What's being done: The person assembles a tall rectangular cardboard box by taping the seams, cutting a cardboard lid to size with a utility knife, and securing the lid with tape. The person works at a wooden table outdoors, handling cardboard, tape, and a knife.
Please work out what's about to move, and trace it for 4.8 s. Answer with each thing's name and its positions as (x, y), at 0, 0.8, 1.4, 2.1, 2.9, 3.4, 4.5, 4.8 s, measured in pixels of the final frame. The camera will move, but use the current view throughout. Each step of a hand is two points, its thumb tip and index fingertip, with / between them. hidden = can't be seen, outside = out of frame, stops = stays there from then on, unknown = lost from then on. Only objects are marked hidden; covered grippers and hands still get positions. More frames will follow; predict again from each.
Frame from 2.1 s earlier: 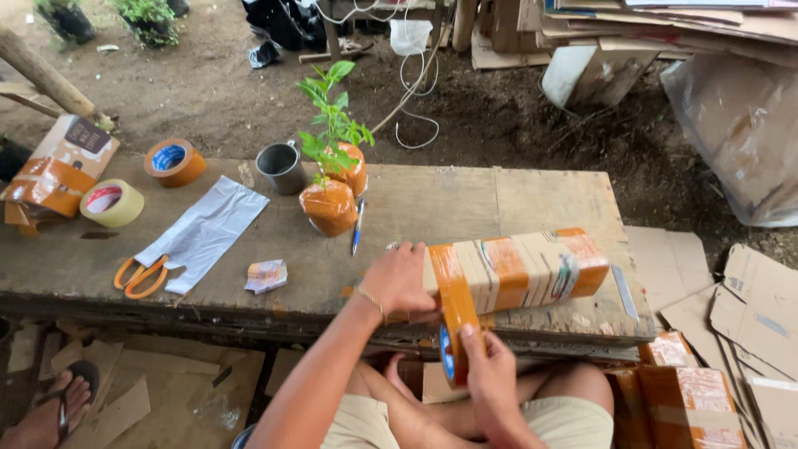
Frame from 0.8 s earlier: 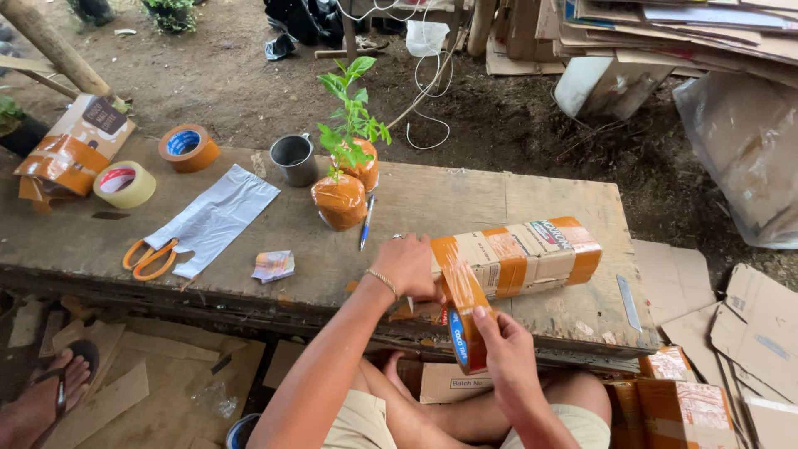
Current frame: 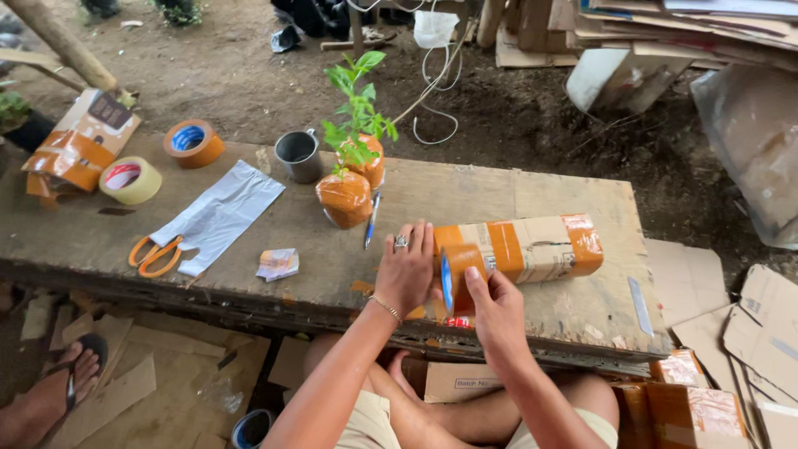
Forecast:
tall taped cardboard box: (501, 252) (517, 283) (513, 267) (517, 275) (510, 268) (512, 282) stops
orange tape roll: (461, 278) (480, 347) (469, 297) (475, 345) (463, 342) (450, 367) (448, 385) (451, 387)
left hand: (440, 291)/(427, 221) (447, 313)/(425, 274) (442, 311)/(428, 238) (438, 309)/(426, 264) (437, 303)/(426, 232) (437, 311)/(428, 240) (447, 354)/(442, 335) (452, 352)/(458, 344)
right hand: (475, 274)/(463, 284) (490, 319)/(477, 327) (485, 286)/(470, 292) (489, 317)/(472, 322) (471, 315)/(458, 323) (455, 343)/(445, 353) (540, 354)/(541, 351) (621, 301)/(649, 296)

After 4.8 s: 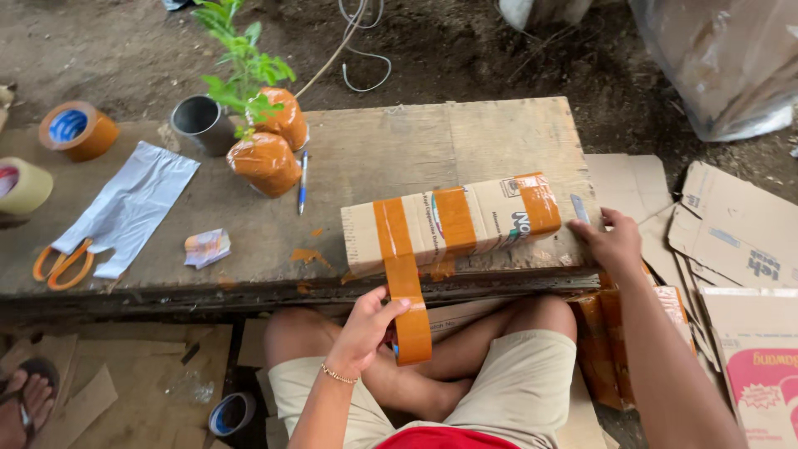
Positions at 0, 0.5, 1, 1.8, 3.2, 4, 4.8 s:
tall taped cardboard box: (451, 222) (451, 222) (451, 222) (451, 222) (454, 210) (453, 284) (443, 267)
orange tape roll: (410, 334) (411, 329) (413, 329) (411, 325) (263, 242) (270, 245) (270, 245)
utility knife blade: (581, 212) (604, 188) (425, 274) hidden (542, 256) stops
left hand: (406, 301)/(412, 292) (413, 300)/(420, 295) (415, 297)/(421, 297) (412, 292)/(420, 293) (304, 237)/(307, 230) (455, 345)/(421, 245) (445, 309)/(409, 207)
right hand: (568, 219)/(594, 209) (605, 195)/(602, 196) (433, 280)/(431, 268) (510, 265)/(509, 244) (395, 261)/(368, 176) (481, 274)/(488, 246) (445, 298)/(487, 216)

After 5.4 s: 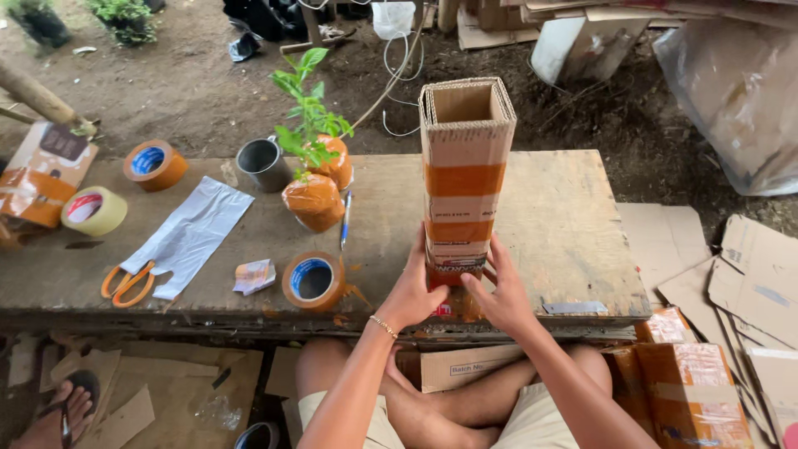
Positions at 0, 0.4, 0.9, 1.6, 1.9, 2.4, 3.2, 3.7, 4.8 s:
tall taped cardboard box: (463, 187) (469, 208) (482, 197) (470, 189) (428, 180) (417, 182) stops
utility knife blade: (575, 307) (575, 307) (575, 307) (575, 307) (575, 307) (575, 307) (555, 311) (593, 282) (574, 261)
long cardboard strip: (468, 367) (468, 367) (468, 367) (495, 395) outside (602, 256) (598, 262) (610, 268) (655, 305)
left hand: (446, 287)/(417, 221) (438, 305)/(418, 244) (413, 337)/(417, 325) (468, 258)/(431, 172) (442, 245)/(406, 170) (430, 256)/(394, 211) (498, 305)/(483, 270) (516, 300)/(479, 234) (505, 268)/(508, 232)
right hand: (468, 276)/(492, 230) (474, 297)/(490, 259) (440, 371)/(432, 345) (442, 368)/(430, 354) (432, 389)/(409, 362) (497, 272)/(491, 265) (577, 343)/(571, 311) (600, 300)/(600, 287) (598, 257)/(595, 252)

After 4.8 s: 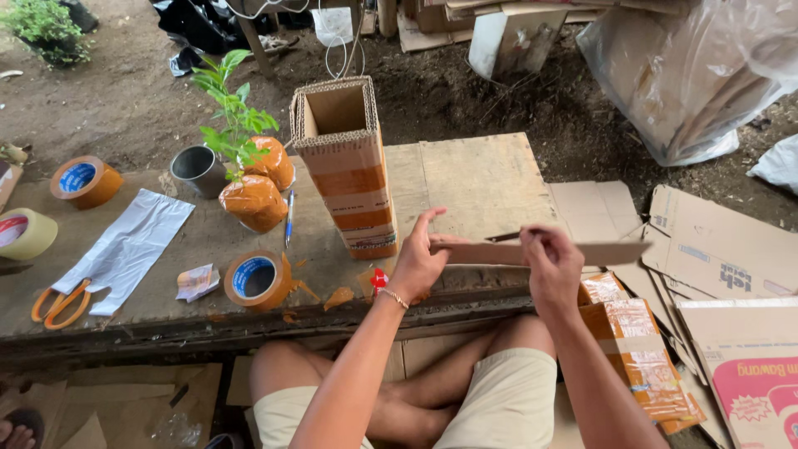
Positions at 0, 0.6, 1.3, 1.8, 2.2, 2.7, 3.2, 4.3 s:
utility knife blade: (506, 237) (514, 247) (493, 236) (489, 226) (481, 210) (478, 210) (480, 225) (479, 223)
long cardboard strip: (539, 253) (529, 242) stops
left hand: (446, 251)/(446, 217) (446, 232)/(437, 244) (439, 240)/(432, 226) (438, 238)/(431, 226) (439, 242)/(432, 231) (439, 244)/(430, 235) (458, 248)/(454, 229) (472, 236)/(468, 237)
right hand: (526, 231)/(524, 227) (522, 247)/(509, 259) (495, 248)/(493, 266) (488, 246)/(489, 266) (483, 236)/(493, 250) (479, 238)/(490, 251) (477, 258)/(489, 267) (477, 254)/(488, 263)

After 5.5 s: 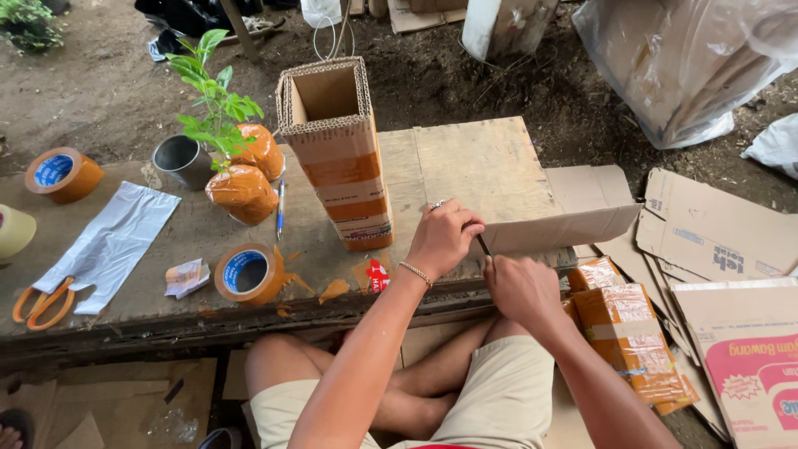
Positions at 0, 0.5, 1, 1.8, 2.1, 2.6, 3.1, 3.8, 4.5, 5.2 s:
utility knife blade: (483, 244) (476, 245) (475, 246) (476, 263) (482, 278) (477, 266) (472, 253) (471, 268) (469, 261) (488, 317)
long cardboard strip: (534, 233) (531, 230) (534, 224) (532, 227) (531, 228) (531, 230) (537, 237) (536, 224) (532, 223) (496, 230)
left hand: (481, 228)/(479, 225) (484, 225)/(475, 222) (477, 230)/(466, 224) (480, 239)/(467, 225) (480, 239)/(467, 227) (471, 233)/(465, 229) (470, 235)/(467, 234) (479, 235)/(468, 233) (479, 238)/(467, 236) (456, 255)/(446, 246)
right hand: (486, 258)/(501, 277) (477, 262)/(488, 279) (483, 265)/(491, 279) (478, 281)/(489, 298) (486, 297)/(497, 317) (476, 286)/(487, 304) (469, 259)/(476, 274) (470, 282)/(480, 297) (467, 265)/(474, 283) (505, 332)/(517, 354)

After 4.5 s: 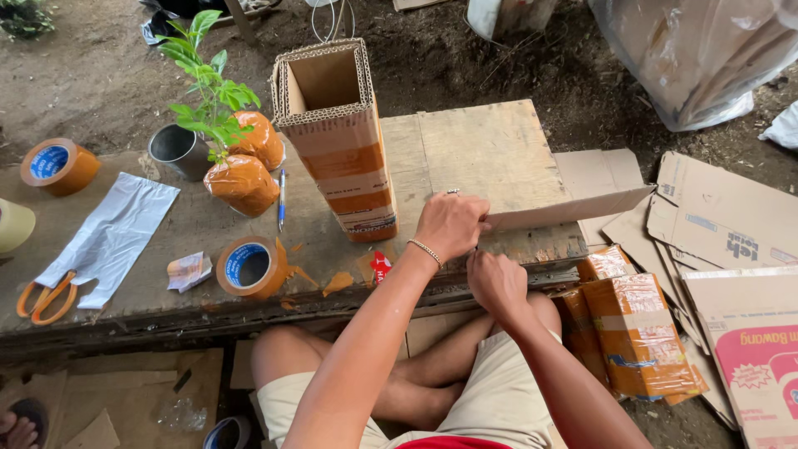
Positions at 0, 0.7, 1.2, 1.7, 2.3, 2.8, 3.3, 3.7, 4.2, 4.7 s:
tall taped cardboard box: (339, 146) (339, 146) (339, 146) (357, 149) (392, 230) (389, 230) (389, 221) (383, 224) (343, 182) (336, 146)
utility knife blade: (476, 249) (495, 305) (482, 246) (540, 114) (513, 141) (507, 150) (490, 132) (482, 131) (510, 99) (514, 117)
long cardboard strip: (546, 213) (508, 222) (360, 300) stops
small cardboard lid piece: hidden (437, 271) (408, 277) (444, 177) (444, 246) (427, 247) (415, 232) (412, 239) (436, 218) (442, 229)
left hand: (486, 226)/(474, 224) (463, 244)/(453, 234) (374, 228)/(381, 239) (359, 148)/(284, 48) (422, 308)/(335, 176) (427, 312)/(331, 192) (416, 292)/(378, 217) (412, 300)/(372, 224) (376, 237)/(261, 135) (322, 153)/(226, 94)
right hand: (474, 253)/(481, 272) (513, 321)/(525, 343) (462, 273)/(438, 288) (514, 155)/(482, 181) (506, 194)/(495, 229) (497, 203)/(482, 235) (483, 184)/(472, 219) (482, 170)/(462, 211) (505, 150)/(482, 184) (505, 163)/(489, 203)

